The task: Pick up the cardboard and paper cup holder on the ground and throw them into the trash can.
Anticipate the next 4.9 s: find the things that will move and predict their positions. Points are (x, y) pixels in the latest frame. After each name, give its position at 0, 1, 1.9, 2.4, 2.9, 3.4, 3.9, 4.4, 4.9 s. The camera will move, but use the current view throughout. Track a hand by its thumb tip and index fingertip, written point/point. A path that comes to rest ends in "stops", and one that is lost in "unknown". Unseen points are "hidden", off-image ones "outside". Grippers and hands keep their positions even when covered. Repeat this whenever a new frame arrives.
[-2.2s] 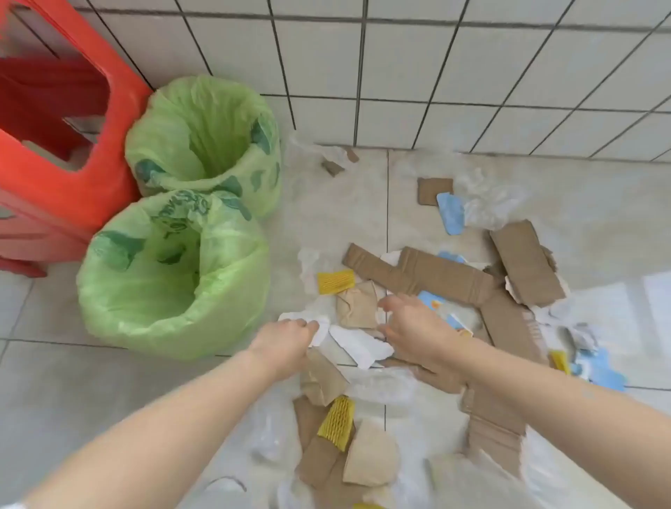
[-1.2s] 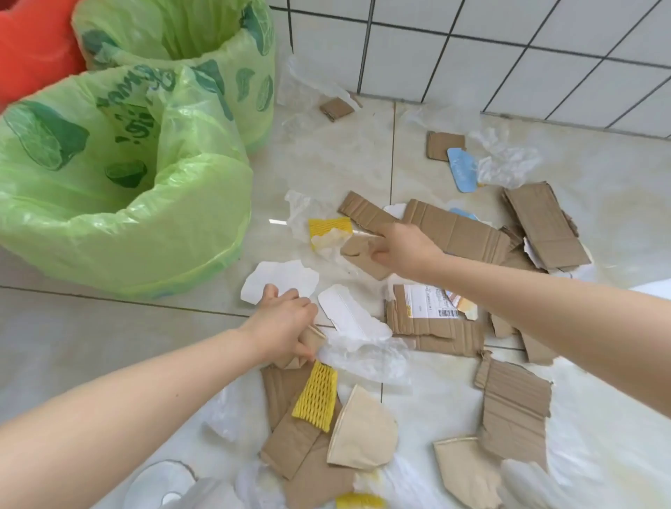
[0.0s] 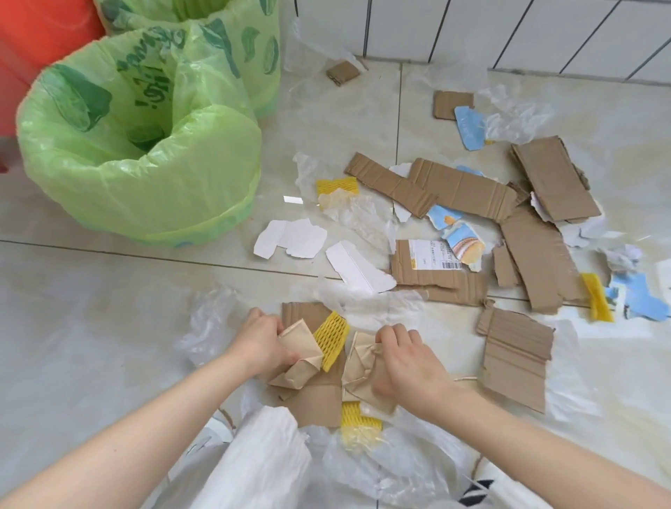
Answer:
folded tan paper cup holder: (298, 355) (289, 342) (329, 338) (340, 340) (335, 349) (338, 324) (304, 315) (244, 275) (62, 129)
crumpled tan paper cup holder: (365, 367) (430, 309) (488, 325) (499, 325) (501, 281) (402, 274) (390, 277) (377, 247) (319, 110)
flat tan paper cup holder: (356, 390) (432, 329) (480, 350) (493, 350) (488, 309) (397, 306) (391, 301) (379, 274) (319, 154)
folded brown cardboard piece: (311, 383) (319, 380) (332, 378) (343, 379) (342, 375) (327, 363) (296, 361) (259, 323) (175, 174)
creased brown cardboard piece: (516, 357) (525, 336) (509, 375) (499, 381) (478, 346) (411, 343) (426, 331) (417, 313) (357, 221)
yellow foam net sleeve: (330, 338) (299, 298) (324, 293) (332, 290) (334, 291) (346, 275) (342, 287) (330, 258) (330, 258)
left hand: (299, 357)/(282, 340) (300, 340)/(295, 330) (335, 331)/(323, 324) (347, 334)/(336, 319) (339, 346)/(330, 327) (338, 328)/(340, 315) (314, 321)/(313, 306) (265, 283)/(265, 269) (124, 144)/(111, 133)
right hand: (384, 373)/(380, 339) (433, 320)/(435, 313) (486, 333)/(501, 336) (499, 335)/(515, 338) (497, 293)/(510, 296) (400, 289)/(413, 286) (399, 282)/(410, 281) (386, 257)/(394, 255) (338, 121)/(319, 123)

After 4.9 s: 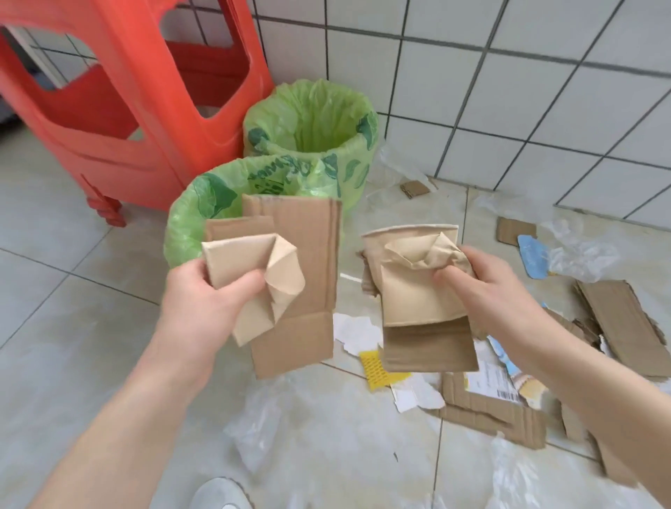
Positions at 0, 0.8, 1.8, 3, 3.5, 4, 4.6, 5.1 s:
folded tan paper cup holder: (257, 281) (212, 176) hidden hidden hidden hidden hidden hidden
crumpled tan paper cup holder: (423, 257) (248, 151) hidden hidden hidden hidden hidden hidden
folded brown cardboard piece: (297, 294) (225, 132) (239, 235) stops
creased brown cardboard piece: (430, 344) (255, 216) hidden hidden hidden hidden hidden hidden
cardboard with shipping label: (491, 399) (491, 399) (491, 399) (506, 406) (508, 407) (487, 419) (483, 442) (484, 453)
blue and orange paper scrap: (524, 383) (524, 383) (524, 383) (526, 368) (601, 407) (560, 431) (547, 431) (534, 440)
left hand: (272, 273)/(263, 260) (220, 180)/(208, 159) (420, 398)/(432, 391) (489, 416)/(487, 363) (504, 393)/(497, 395) (481, 414)/(472, 398) (469, 434)/(465, 421) (460, 443)/(467, 422)
right hand: (439, 269)/(422, 268) (251, 162)/(265, 157) (493, 431)/(484, 423) (528, 385)/(546, 369) (608, 413)/(609, 419) (571, 447)/(574, 448) (560, 440)/(549, 431) (557, 442)/(537, 399)

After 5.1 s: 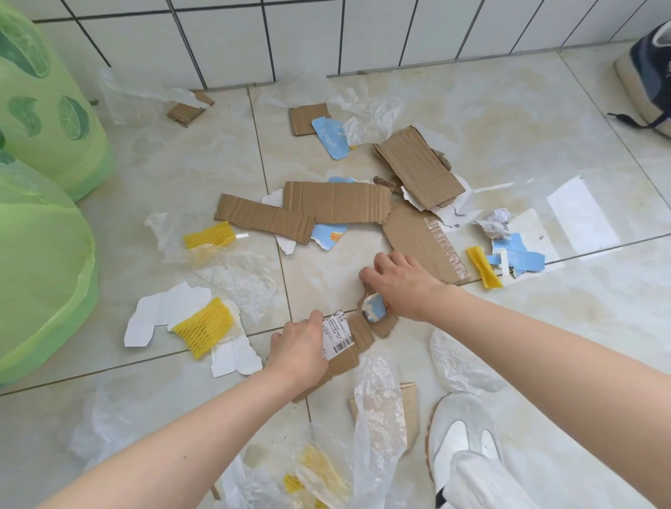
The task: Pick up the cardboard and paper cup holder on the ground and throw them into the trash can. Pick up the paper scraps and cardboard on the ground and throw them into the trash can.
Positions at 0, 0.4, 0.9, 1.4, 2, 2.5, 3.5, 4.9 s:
cardboard with shipping label: (338, 344) (311, 347) (262, 252) (265, 218) (277, 226) (220, 191) outside outside
blue and orange paper scrap: (374, 307) (377, 322) (363, 230) (350, 185) (338, 199) (334, 175) outside hidden
narrow cardboard strip: (265, 218) (265, 218) (265, 218) (265, 218) (301, 229) (240, 158) outside hidden
wide cardboard strip: (338, 203) (338, 203) (338, 203) (338, 203) (317, 197) (318, 193) outside outside
left hand: (314, 349)/(316, 327) (300, 354)/(300, 331) (269, 240)/(270, 229) (266, 207)/(264, 202) (275, 219)/(265, 211) (212, 182)/(200, 168) outside (186, 308)/(197, 294)
right hand: (393, 298)/(369, 271) (393, 333)/(377, 295) (362, 247)/(360, 238) (355, 193)/(364, 190) (349, 200)/(349, 185) (328, 188)/(333, 163) outside (317, 269)/(313, 267)

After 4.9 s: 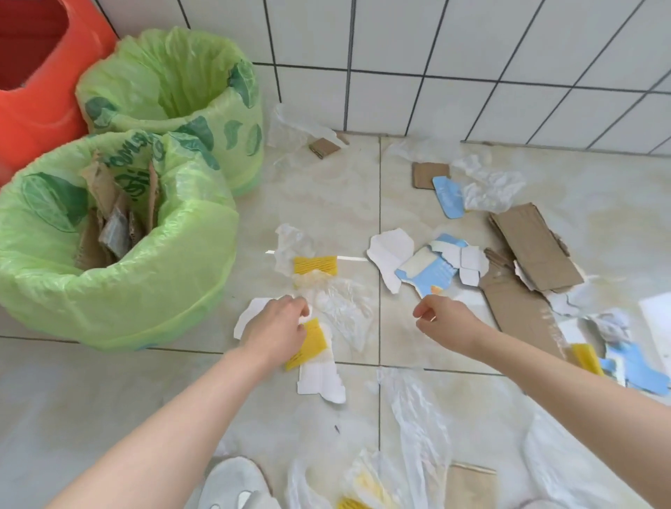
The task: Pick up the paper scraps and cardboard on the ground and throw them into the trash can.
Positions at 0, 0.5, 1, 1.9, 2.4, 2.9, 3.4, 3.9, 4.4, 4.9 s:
notched white paper scrap: (255, 315) (296, 308) (281, 319) (330, 393) (322, 370) (328, 368) (365, 373) (389, 284) stops
long white paper scrap: (321, 376) (321, 376) (321, 376) (322, 371) (313, 313) (316, 316) (361, 307) (400, 239) (417, 257) (409, 257)
rounded white paper scrap: (389, 255) (389, 255) (389, 255) (389, 255) (389, 255) (389, 255) (389, 255) (389, 255) (437, 264) (434, 264)
torn blue and white carton piece: (430, 268) (430, 268) (431, 264) (421, 273) (424, 287) (421, 289) (470, 324) (484, 302) (459, 293) (450, 304)
left hand: (297, 320)/(306, 310) (288, 308)/(299, 279) (291, 309)/(287, 290) (327, 370)/(324, 367) (316, 342)/(316, 326) (327, 350)/(321, 341) (373, 354)/(363, 329) (397, 269)/(393, 260) (401, 270)/(395, 256) (394, 273)/(390, 261)
right hand: (422, 321)/(416, 316) (459, 283)/(452, 258) (456, 272)/(461, 239) (432, 287)/(427, 273) (438, 294)/(428, 280) (435, 299)/(431, 291) (462, 326)/(464, 307) (480, 305)/(471, 295) (467, 287)/(448, 275) (458, 308)/(439, 290)

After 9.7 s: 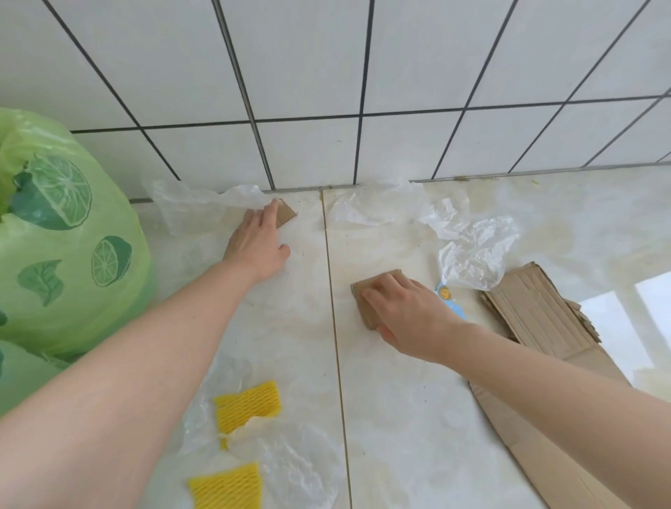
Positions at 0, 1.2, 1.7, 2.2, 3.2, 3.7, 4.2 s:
small cardboard scrap: (280, 213) (320, 294) (443, 378) (445, 363) (411, 374) (408, 357) (460, 352)
square cardboard piece: (375, 296) (363, 321) (557, 415) (548, 456) (472, 393) (537, 403) (575, 353)
light blue paper card: (453, 307) (453, 307) (453, 307) (450, 348) (423, 363) (411, 389) (474, 407)
left hand: (284, 244)/(270, 199) (315, 312)/(310, 308) (434, 389)/(425, 387) (443, 377)/(428, 348) (402, 381)/(396, 370) (397, 381)/(380, 337) (473, 385)/(460, 373)
right hand: (387, 335)/(380, 303) (367, 320)/(374, 312) (546, 405)/(557, 405) (538, 443)/(594, 459) (472, 390)/(485, 383) (539, 398)/(545, 354) (570, 339)/(592, 348)

